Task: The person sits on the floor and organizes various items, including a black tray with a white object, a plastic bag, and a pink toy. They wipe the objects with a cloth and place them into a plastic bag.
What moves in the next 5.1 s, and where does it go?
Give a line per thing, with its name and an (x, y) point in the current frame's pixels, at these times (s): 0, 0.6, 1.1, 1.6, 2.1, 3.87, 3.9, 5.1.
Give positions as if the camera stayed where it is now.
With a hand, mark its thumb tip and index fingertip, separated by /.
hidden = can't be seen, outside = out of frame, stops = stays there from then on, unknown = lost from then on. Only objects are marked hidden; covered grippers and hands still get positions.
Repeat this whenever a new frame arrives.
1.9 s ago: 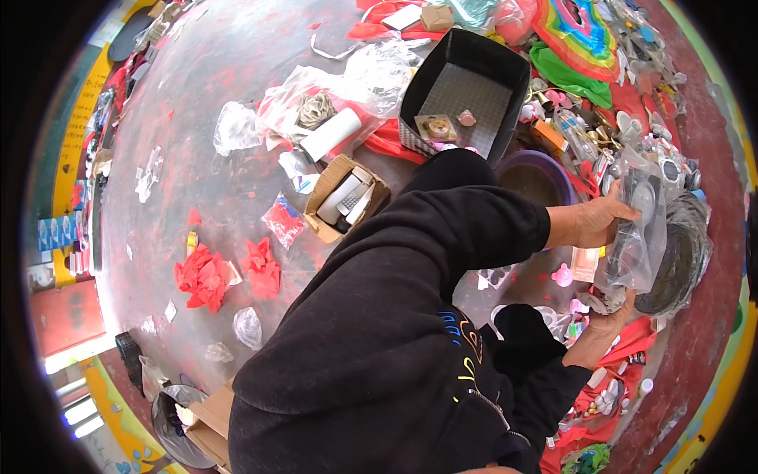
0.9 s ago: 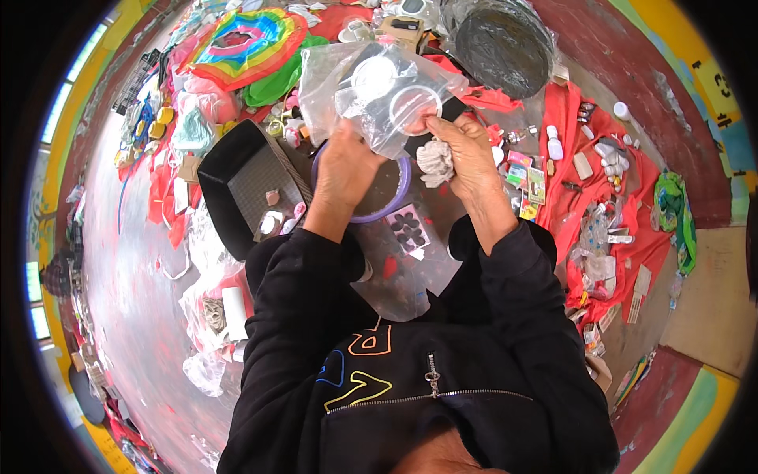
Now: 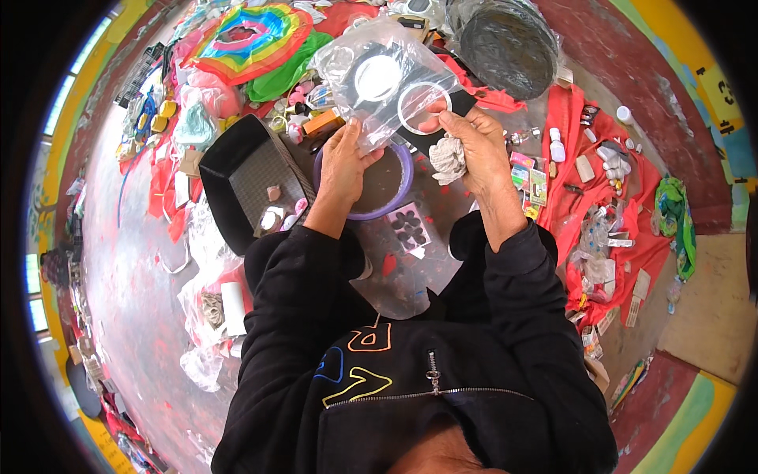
black rectangular light fixture: (400, 92) (383, 130) (424, 81) (389, 94) (358, 131) (386, 140) (387, 141) (382, 136)
clear plastic bag: (381, 81) (361, 105) (298, 105) (369, 133) (379, 92) (369, 78) stops
off-white wiping cloth: (448, 159) (463, 178) (485, 156) (443, 163) hidden (406, 113) (406, 113) (416, 151)
left hand: (354, 121)/(365, 119) (299, 96)/(326, 89) (259, 128)/(269, 116) (324, 111)/(340, 100) (280, 105)/(335, 82) (350, 125)/(352, 117) (350, 126)/(351, 119) (343, 125)/(350, 117)
right hand: (445, 112)/(433, 111) (442, 137)/(427, 134) (483, 109)/(473, 115) (437, 128)/(430, 123) (399, 181)/(387, 164) (417, 118)/(415, 102) (418, 125)/(413, 107) (427, 137)/(432, 114)

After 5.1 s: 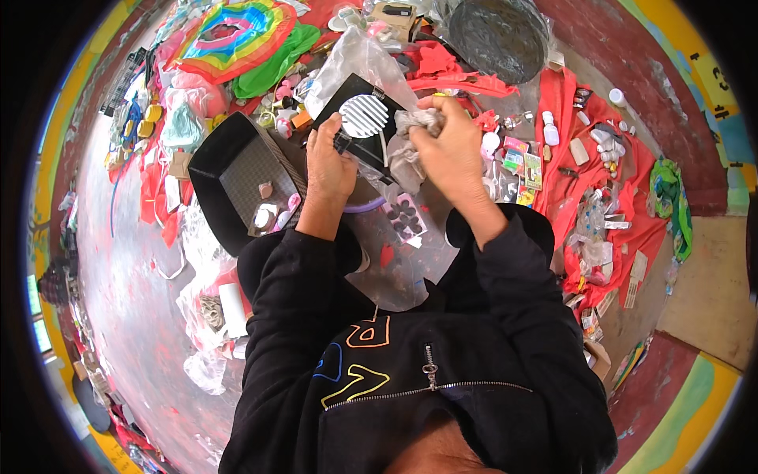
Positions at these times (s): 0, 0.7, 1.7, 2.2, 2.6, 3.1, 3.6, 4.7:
black rectangular light fixture: (373, 128) (375, 139) (350, 123) (362, 121) (342, 111) (356, 119) (350, 107) (374, 131)
clear plastic bag: (359, 68) (363, 73) (327, 65) (324, 61) (297, 71) (322, 67) (316, 57) (359, 74)
off-white wiping cloth: (410, 142) (503, 109) (395, 154) (405, 136) (489, 114) (381, 123) (389, 133) (399, 127)
left hand: (332, 119)/(338, 110) (322, 115)/(336, 105) (293, 107)/(303, 95) (305, 106)/(315, 97) (282, 111)/(290, 100) (323, 114)/(325, 112) (341, 119)/(344, 105) (343, 142)/(354, 128)
right hand: (421, 127)/(424, 104) (515, 93)/(515, 78) (403, 165)/(393, 147) (410, 148)/(401, 122) (490, 113)/(494, 96) (390, 129)/(394, 87) (394, 144)/(399, 98) (420, 153)/(397, 117)

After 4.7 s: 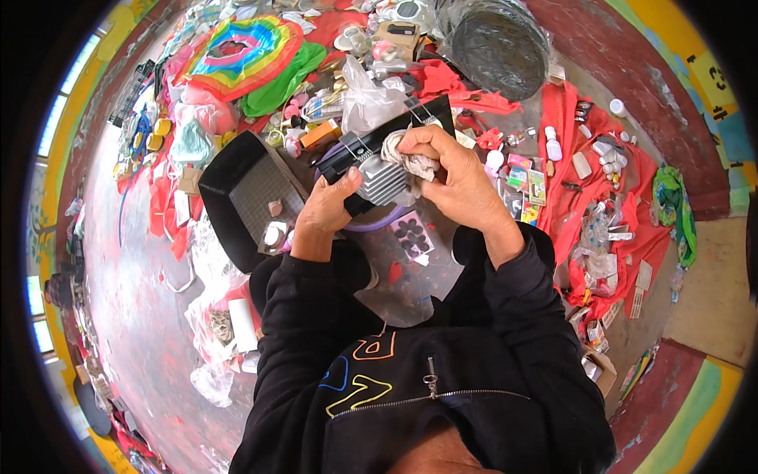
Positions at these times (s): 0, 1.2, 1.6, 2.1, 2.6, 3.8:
black rectangular light fixture: (385, 156) (406, 167) (392, 150) (362, 131) (367, 133) (424, 136)
clear plastic bag: (370, 101) (385, 104) (368, 103) (391, 154) (388, 178) (368, 92)
off-white wiping cloth: (409, 154) (487, 143) (460, 121) (448, 134) (395, 146) (475, 159)
left hand: (355, 167)/(366, 153) (358, 167)/(375, 159) (331, 156)/(357, 145) (315, 144)/(330, 133) (324, 146)/(340, 134) (330, 151)/(365, 134)
right hand: (428, 178)/(406, 145) (519, 121)/(512, 105) (481, 125)/(471, 109) (478, 120)/(480, 106) (412, 162)/(398, 150) (491, 94)/(480, 99)

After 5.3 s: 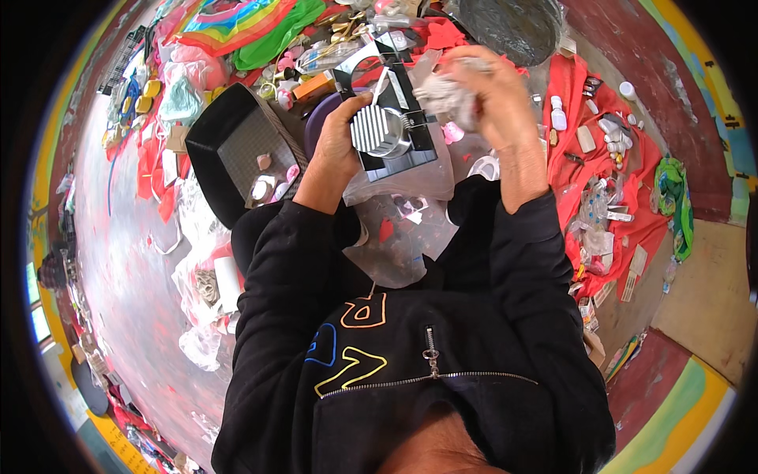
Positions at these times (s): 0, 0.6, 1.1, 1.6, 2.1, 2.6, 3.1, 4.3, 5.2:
black rectangular light fixture: (383, 109) (359, 111) (345, 91) (351, 93) (364, 94) (396, 129) (396, 150) (413, 104) (380, 81)
clear plastic bag: (415, 178) (380, 174) (377, 154) (375, 41) (399, 53) (445, 162) hidden (324, 113) (365, 144)
off-white wiping cloth: (450, 95) (404, 117) (447, 115) (430, 106) (442, 95) (468, 142) (477, 148) (477, 149) (445, 145)
left hand: (364, 96)/(378, 98) (341, 100)/(350, 96) (320, 87)/(335, 81) (326, 91)/(341, 88) (348, 92)/(352, 86) (389, 121)/(398, 113) (394, 141)/(398, 130) (297, 84)/(309, 89) (315, 89)/(339, 82)
right hand: (453, 64)/(448, 59) (394, 120)/(399, 111) (471, 72)/(475, 61) (429, 90)/(433, 85) (448, 79)/(456, 86) (435, 71)/(436, 85) (433, 94)/(443, 116) (475, 77)/(463, 93) (442, 71)/(434, 95)

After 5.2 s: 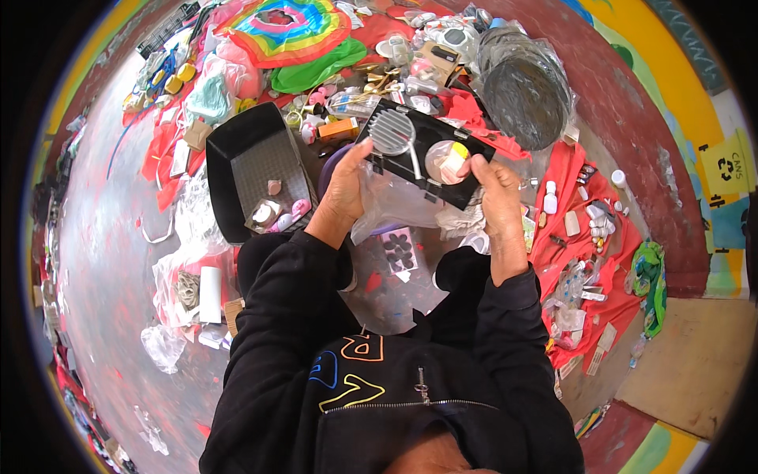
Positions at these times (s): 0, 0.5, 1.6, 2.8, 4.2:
black rectangular light fixture: (422, 150) (406, 160) (418, 171) (423, 169) (428, 133)
clear plastic bag: (393, 201) (383, 207) (394, 200) (402, 211) (383, 182)
off-white wiping cloth: (462, 218) (499, 211) (453, 158) (446, 165) (468, 208)
left hand: (364, 140)/(384, 140) (355, 129)/(375, 128) (404, 156)/(408, 154) (406, 159)/(408, 164) (379, 146)/(377, 141)
right hand: (474, 155)/(462, 174) (528, 152)/(509, 165) (442, 164)/(449, 148) (453, 168)/(452, 148) (484, 170)/(461, 163)

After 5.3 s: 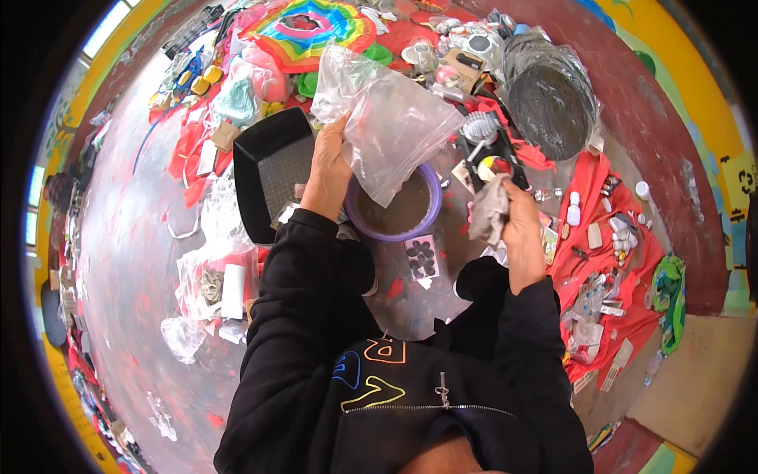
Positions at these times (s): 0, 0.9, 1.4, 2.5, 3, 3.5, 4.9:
black rectangular light fixture: (488, 148) (516, 149) (546, 157) (531, 158) (511, 158) (511, 161) (502, 164)
clear plastic bag: (385, 121) (466, 154) (475, 166) (484, 190) (482, 201) (476, 195) (466, 200)
off-white wiping cloth: (489, 210) (506, 207) (530, 211) (519, 210) (500, 210) stops
left hand: (346, 114)/(361, 109) (443, 136)/(449, 123) (403, 115)/(400, 109) (466, 170)/(460, 170) (480, 210)/(468, 167) (467, 182)/(458, 159) (452, 181)/(436, 169)
right hand: (502, 176)/(493, 178) (515, 179)/(509, 177) (545, 185)/(541, 182) (524, 189)/(522, 187) (507, 190)/(506, 196) stops

